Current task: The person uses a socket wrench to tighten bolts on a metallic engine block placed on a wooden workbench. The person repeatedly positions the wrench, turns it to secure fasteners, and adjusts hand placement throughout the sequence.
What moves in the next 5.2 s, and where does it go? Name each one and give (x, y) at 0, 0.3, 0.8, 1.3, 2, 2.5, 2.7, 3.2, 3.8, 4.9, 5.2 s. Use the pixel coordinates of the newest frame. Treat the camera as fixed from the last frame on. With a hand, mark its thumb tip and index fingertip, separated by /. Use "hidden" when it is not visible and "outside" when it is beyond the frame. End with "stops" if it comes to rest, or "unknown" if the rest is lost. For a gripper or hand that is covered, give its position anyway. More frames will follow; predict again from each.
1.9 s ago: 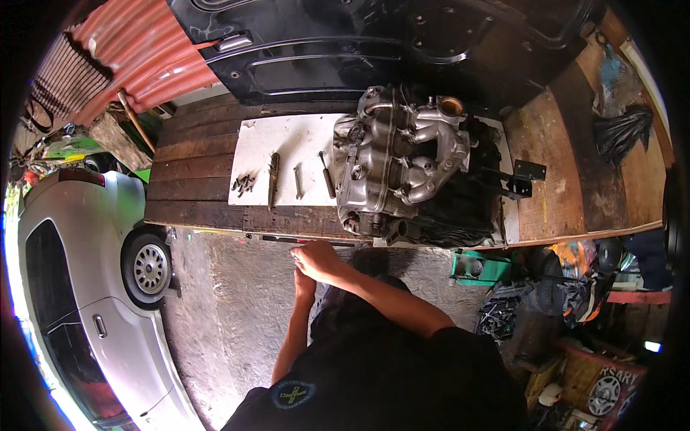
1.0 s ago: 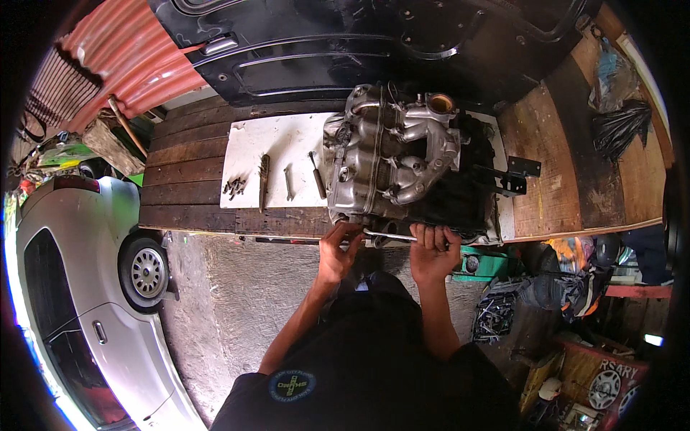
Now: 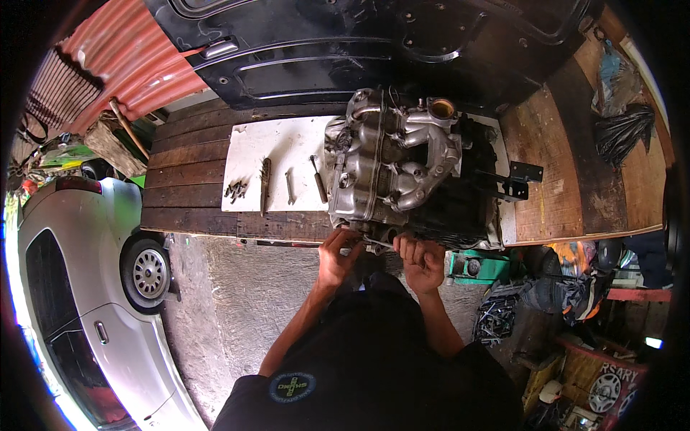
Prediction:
silver L-shaped socket wrench: (398, 247) (375, 247) (334, 239) (310, 263) (399, 241) (396, 245) (391, 244) (331, 238) (336, 254) (391, 250) (391, 250)
left hand: (361, 244)/(358, 235) (327, 237)/(326, 230) (245, 259)/(244, 252) (277, 249)/(282, 244) (358, 243)/(355, 237) (359, 243)/(358, 235) (355, 241)/(355, 234) (235, 250)/(230, 242) (307, 241)/(313, 234) (359, 240)/(357, 237) (358, 240)/(356, 232)
right hand: (428, 251)/(423, 266) (385, 246)/(383, 255) (306, 248)/(309, 249) (293, 269)/(304, 272) (441, 235)/(434, 252) (430, 247)/(425, 261) (421, 244)/(417, 259) (296, 246)/(305, 244) (319, 259)/(316, 258) (419, 261)/(417, 273) (420, 260)/(416, 272)

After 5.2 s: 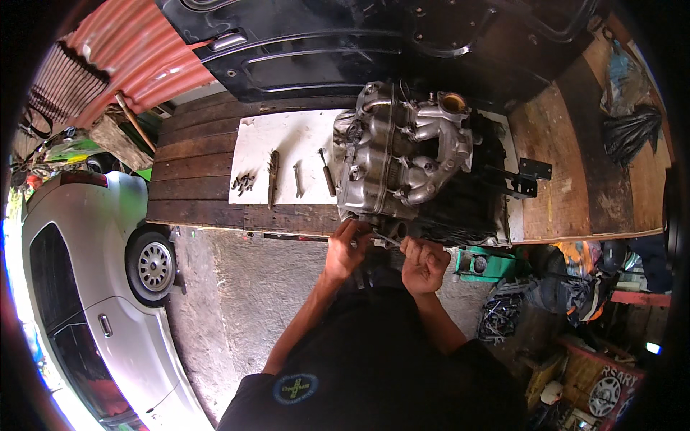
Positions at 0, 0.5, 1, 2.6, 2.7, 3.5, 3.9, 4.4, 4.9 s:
silver L-shaped socket wrench: (401, 245) (345, 233) (329, 267) (401, 247) (396, 249) (322, 241) (402, 236) (345, 223) (319, 256)
left hand: (367, 233)/(366, 226) (255, 246)/(254, 237) (273, 236)/(274, 229) (283, 228)/(288, 222) (282, 228)/(287, 222) (237, 240)/(243, 232) (245, 236)/(252, 228) (226, 244)/(231, 234) (227, 248)/(232, 240)
right hand: (430, 255)/(425, 267) (305, 242)/(313, 241) (299, 276)/(309, 276) (410, 256)/(407, 264) (397, 253)/(396, 259) (293, 240)/(310, 244) (394, 232)/(407, 224) (320, 231)/(321, 231) (297, 261)/(304, 261)

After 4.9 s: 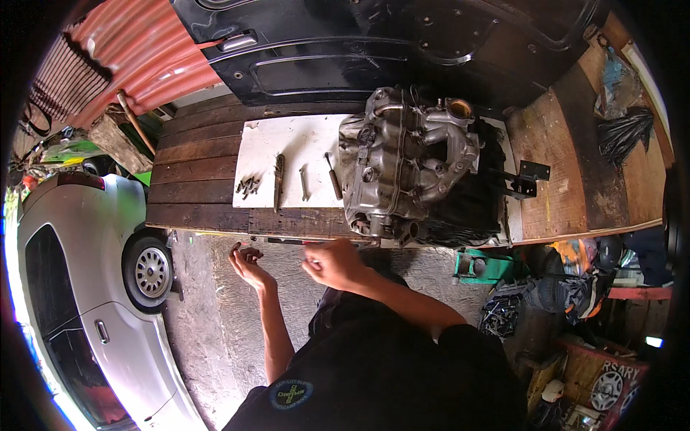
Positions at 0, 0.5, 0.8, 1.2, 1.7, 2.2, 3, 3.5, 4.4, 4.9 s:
silver L-shaped socket wrench: (332, 256) (417, 239) (420, 242) (421, 241) (419, 229) (432, 218) (418, 245) (380, 236) (398, 244) (411, 236)
left hand: (235, 251)/(240, 243) (253, 233)/(259, 224) (281, 230)/(290, 223) (297, 239)/(303, 232) (292, 243)/(300, 235) (297, 241)/(303, 233) (295, 237)/(302, 231) (277, 242)/(285, 233) (267, 250)/(275, 242) (308, 255)/(315, 247)
right hand: (310, 263)/(318, 262) (424, 242)/(440, 239) (423, 246)/(440, 252) (426, 248)/(431, 248) (437, 234)/(428, 230) (431, 216)/(425, 216) (415, 242)/(411, 241) (374, 242)/(365, 232) (391, 246)/(388, 243) (419, 234)/(413, 234)

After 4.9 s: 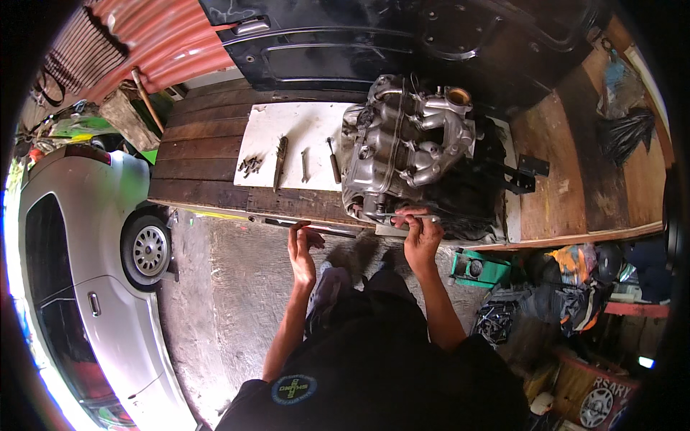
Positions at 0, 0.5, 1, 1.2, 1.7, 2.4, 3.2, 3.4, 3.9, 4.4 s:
silver L-shaped socket wrench: (403, 217) (405, 222) (405, 222) (408, 219) (352, 205) (377, 216) (410, 223) (403, 224) (334, 207) (339, 215)
left hand: (300, 230)/(308, 224) (312, 251)/(318, 241) (302, 245)/(310, 235) (298, 241)/(306, 232) (250, 247)/(257, 237) (251, 240)/(258, 232) (291, 226)/(300, 218) (295, 227)/(303, 219) (261, 246)/(268, 237) (276, 232)/(283, 224)
right hand: (411, 216)/(405, 214) (398, 220)/(397, 216) (406, 217)/(401, 217) (410, 217)/(405, 217) (341, 206)/(334, 198) (366, 219)/(363, 218) (411, 219)/(405, 221) (405, 222)/(398, 223) (332, 216)/(331, 212) (335, 225)/(334, 220)

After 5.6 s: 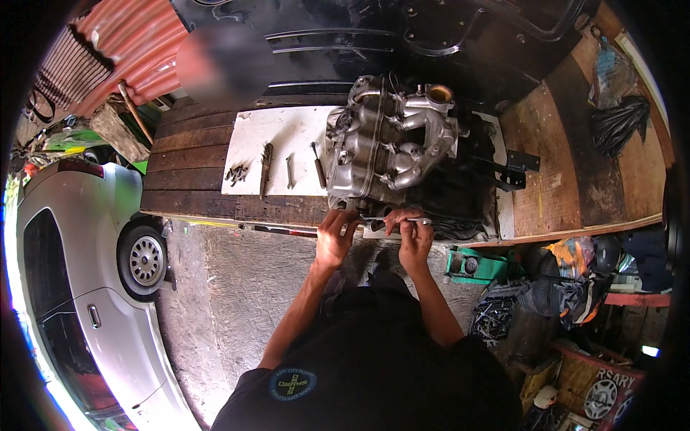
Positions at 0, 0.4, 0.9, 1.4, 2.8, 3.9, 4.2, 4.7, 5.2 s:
silver L-shaped socket wrench: (395, 220) (384, 221) (390, 225) (373, 225) (417, 192) (390, 221) (388, 236) stops
left hand: (356, 222)/(354, 216) (356, 223)/(354, 215) (355, 222)/(354, 216) (343, 218)/(339, 211) (362, 219)/(359, 212) (356, 216)/(341, 205) (353, 204)/(360, 207) (353, 204)/(367, 206) (351, 206)/(366, 210)
right hand: (403, 220)/(398, 219) (388, 218)/(380, 221) (394, 227)/(389, 226) (375, 227)/(369, 222) (420, 193)/(407, 196) (376, 216)/(393, 213) (375, 209)/(381, 210) stops

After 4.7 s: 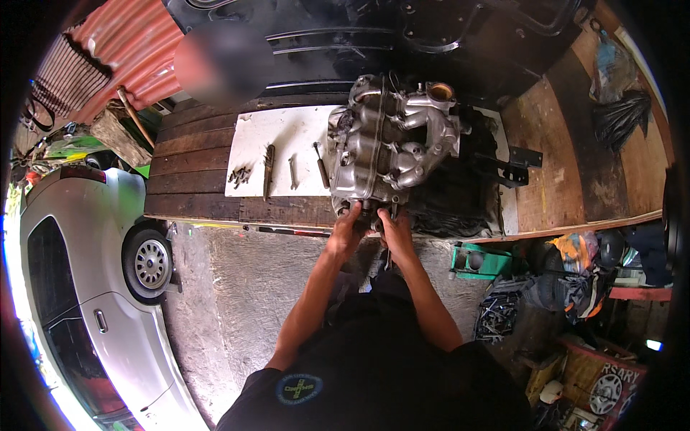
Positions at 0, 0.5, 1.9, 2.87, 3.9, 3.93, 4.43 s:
silver L-shaped socket wrench: (391, 232) (391, 233) (397, 213) (390, 231) (379, 241) (381, 238) (327, 223)
left hand: (356, 203)/(371, 205) (355, 205)/(369, 209) (361, 225)/(357, 218) (358, 221)/(358, 215) (357, 223)/(357, 218) (358, 223)/(357, 217) (269, 232)/(277, 228)
right hand: (380, 210)/(387, 207) (378, 212)/(386, 208) (410, 212)/(401, 215) (383, 237)/(379, 235) (383, 244)/(373, 241) (383, 243)/(374, 239) (308, 225)/(303, 217)

